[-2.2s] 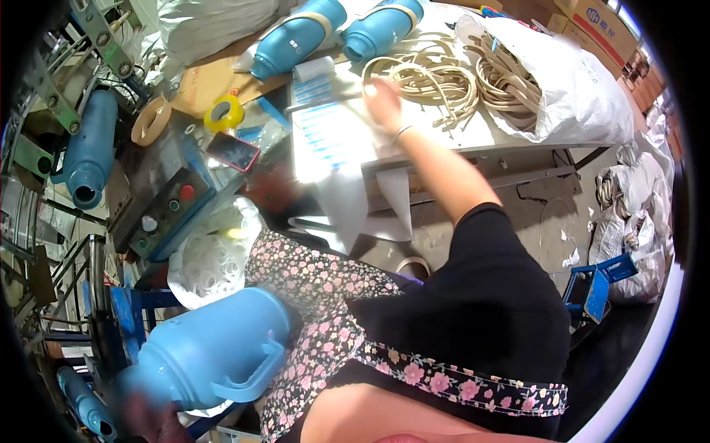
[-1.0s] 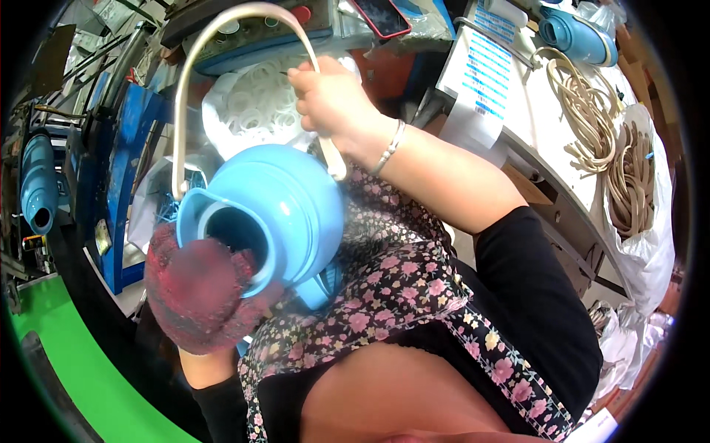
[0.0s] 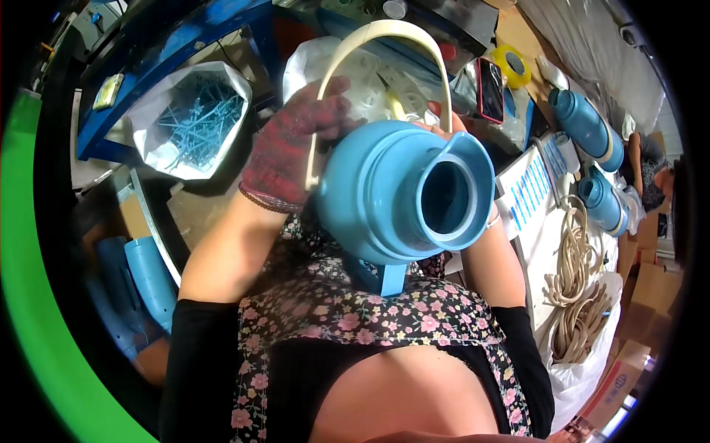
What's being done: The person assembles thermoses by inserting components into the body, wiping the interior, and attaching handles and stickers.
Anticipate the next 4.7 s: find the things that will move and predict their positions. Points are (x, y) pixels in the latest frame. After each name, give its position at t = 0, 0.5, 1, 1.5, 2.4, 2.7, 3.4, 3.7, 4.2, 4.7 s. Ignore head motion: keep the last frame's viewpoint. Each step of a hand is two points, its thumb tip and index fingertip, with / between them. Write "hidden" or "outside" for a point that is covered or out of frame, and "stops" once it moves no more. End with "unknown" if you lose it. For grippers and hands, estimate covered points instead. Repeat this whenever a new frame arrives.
blue thermos body: (399, 194) (399, 182) (409, 191) (440, 162) (621, 233) stops
blue thermos body: (152, 279) (152, 279) hidden hidden (157, 281) (198, 299) (300, 89) (294, 66) (261, 129) (359, 76)
beige curved handle: (390, 28) (377, 29) (524, 18) (562, 199) hidden hidden hidden hidden hidden hidden
small blue and white sticker: hidden hidden hidden hidden hidden hidden hidden hidden (529, 186) (498, 126)
left hand: (337, 103)/(345, 91) (352, 134)/(347, 115) (429, 114)/(418, 51) (483, 84)/(496, 50) (178, 237)/(171, 234) (176, 262)/(171, 260) (169, 211)/(163, 161) (215, 144)/(234, 113) (212, 145)/(223, 99) (390, 110)/(381, 69)
right hand: (430, 127)/(425, 107) (472, 183)/(484, 98) (457, 279)/(553, 227) (581, 259)/(595, 233) (474, 153)/(476, 151) (487, 140)/(487, 136) (381, 129)/(392, 108) (449, 167)/(436, 139) (528, 192)/(534, 185) (509, 134)/(499, 125)

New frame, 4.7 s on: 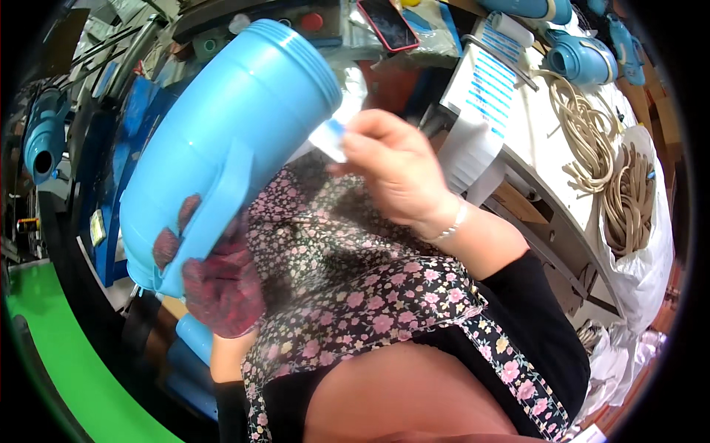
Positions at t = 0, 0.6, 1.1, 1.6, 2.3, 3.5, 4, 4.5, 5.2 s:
blue thermos body: (227, 155) (160, 189) (169, 278) (226, 292) (159, 217) (195, 209) (247, 228) (271, 240) (183, 162)
yellow-handled knife: (317, 95) (317, 95) (306, 96) (239, 219) (236, 129) hidden (314, 98) stops
small blue and white sticker: (330, 137) (189, 161) hidden hidden hidden hidden hidden hidden hidden
white plastic ring: hidden hidden hidden hidden hidden (219, 97) (213, 215) hidden hidden
left hand: (172, 262)/(161, 226) (140, 312)/(139, 281) (157, 324)/(142, 318) (185, 322)/(181, 298) (158, 275)/(137, 269) (211, 314)/(130, 204) (242, 276)/(222, 211) (282, 279)/(280, 235) (85, 134)/(71, 116)
right hand: (346, 137)/(337, 131) (264, 161)/(269, 147) (316, 100)/(314, 83) (261, 206)/(238, 200) (254, 139)/(245, 117) (240, 112)/(240, 106) (254, 226)/(241, 214) (336, 264)/(327, 250) (357, 44)/(371, 27)

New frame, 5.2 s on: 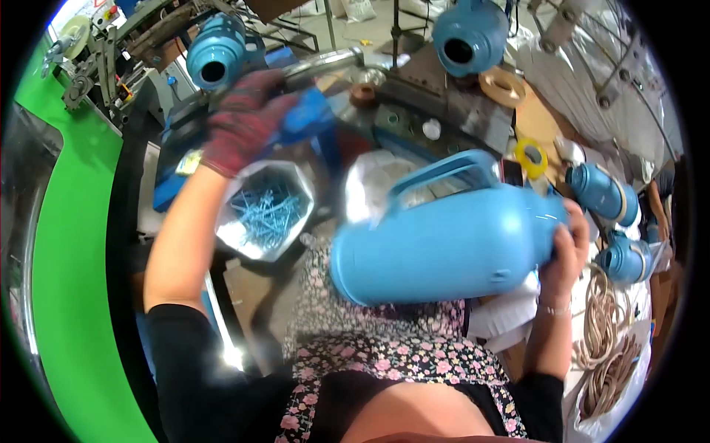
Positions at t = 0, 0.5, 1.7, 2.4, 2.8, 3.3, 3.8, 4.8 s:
blue thermos body: (449, 241) (370, 99) (221, 42) stops
blue thermos body: (219, 52) (171, 115) (435, 198) (549, 213) (468, 36) (473, 24) stops
blue thermos body: (470, 37) (470, 37) (470, 37) (403, 81) (337, 284) (374, 273) (419, 316) (454, 311)
beige curved handle: hidden hidden hidden hidden hidden (602, 280) (602, 280) (418, 137)
left hand: (289, 103)/(285, 72) (143, 194)/(134, 182) (240, 120)/(251, 76) (293, 148)/(297, 137) (210, 265)/(217, 249) (286, 217)/(306, 193) (335, 282)/(337, 250) (393, 342)/(403, 311)
right hand: (548, 236)/(551, 225) (455, 132)/(442, 128) (567, 234)/(602, 156) (570, 310)/(566, 284) (458, 48)/(440, 55) (528, 240)/(531, 235) (584, 311)/(583, 304) (433, 217)/(431, 213)

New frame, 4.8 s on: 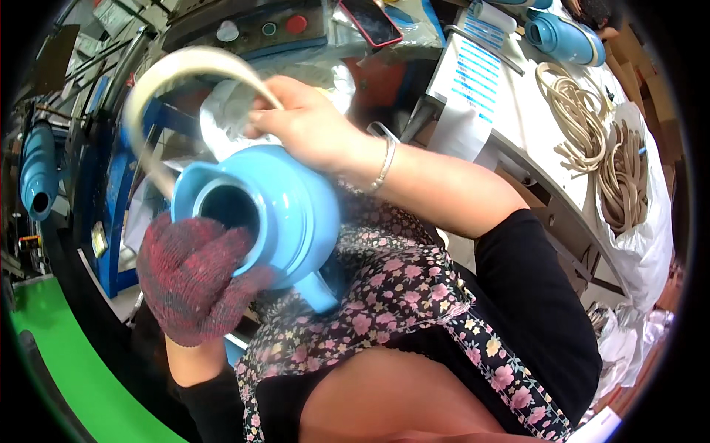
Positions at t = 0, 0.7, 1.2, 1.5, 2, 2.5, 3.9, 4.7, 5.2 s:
blue thermos body: (264, 216) (235, 223) (359, 115) (537, 43) (523, 62) (506, 69) hidden hidden hidden
beige curved handle: (189, 60) (174, 79) (286, 62) (438, 38) (552, 55) (521, 50) hidden hidden hidden
strip of sticker labels: (491, 94) (491, 94) (491, 94) (491, 94) (491, 94) (491, 94) (441, 116) (460, 105) (434, 100)
left hand: (269, 277)/(243, 242) (183, 164)/(203, 137) (159, 123)/(154, 107) (199, 144)/(196, 124) (296, 158)/(292, 127) (364, 161)/(362, 137) (367, 193)/(370, 172) (367, 189)/(375, 167) (370, 191)/(376, 169)
right hand: (251, 112)/(255, 109) (293, 236)/(255, 86) (463, 29)/(471, 1) (623, 117)/(620, 110) (573, 90)/(588, 83) (584, 114)/(577, 112) (437, 202)/(438, 199) (513, 190)/(505, 187) (459, 176)/(468, 176)

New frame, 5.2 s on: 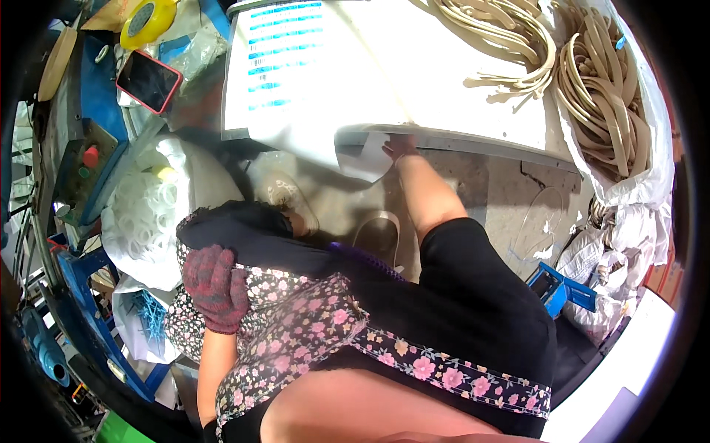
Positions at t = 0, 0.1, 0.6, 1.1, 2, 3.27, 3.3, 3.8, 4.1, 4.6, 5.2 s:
blue thermos body: hidden hidden hidden hidden hidden (225, 422) (225, 422) (233, 423) (247, 407) (254, 421) (110, 438)
strip of sticker labels: (291, 89) (294, 91) (228, 77) stops
left hand: (239, 272)/(228, 253) (241, 272)/(230, 253) (239, 274)/(230, 254) (242, 279)/(233, 260) (254, 277)/(242, 261) (217, 355)/(217, 354) (223, 353)/(222, 352) (218, 388)/(214, 388) (236, 393)/(232, 392) (254, 407)/(256, 410) (181, 423)/(165, 411)
right hand: (385, 134)/(396, 127) (394, 127)/(401, 125) (447, 137)/(435, 137) (372, 208)/(365, 214) (391, 214)/(400, 211) outside outside (210, 124)/(196, 106) (245, 176)/(226, 163) (186, 202)/(175, 193) (136, 376)/(125, 362)

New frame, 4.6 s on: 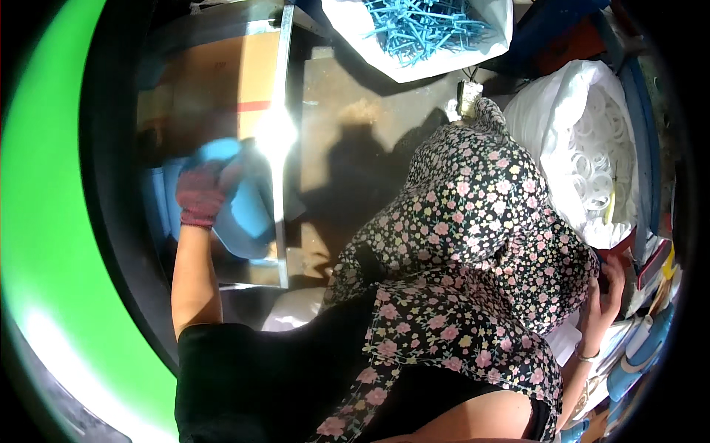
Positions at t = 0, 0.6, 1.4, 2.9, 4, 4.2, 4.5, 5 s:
blue thermos body: (235, 202) hidden (528, 291) (547, 4) outside outside hidden hidden
yellow-handled knife: hidden hidden (619, 183) (609, 191) (592, 192) stops
white plastic ring: hidden hidden hidden hidden hidden (580, 146) (668, 268) (567, 438)
left hand: (237, 167)/(225, 164) (364, 185)/(356, 69) (307, 197)/(315, 126) (374, 17)/outside (235, 51)/(184, 23) (56, 131)/(76, 42) (502, 327)/(540, 229) (529, 432)/outside
right hand: (597, 280)/(604, 268) (618, 301)/(630, 262) (616, 202)/(623, 195) (613, 213)/(616, 194) (544, 143)/(548, 131) (570, 164)/(573, 163) (662, 291)/(656, 270) outside

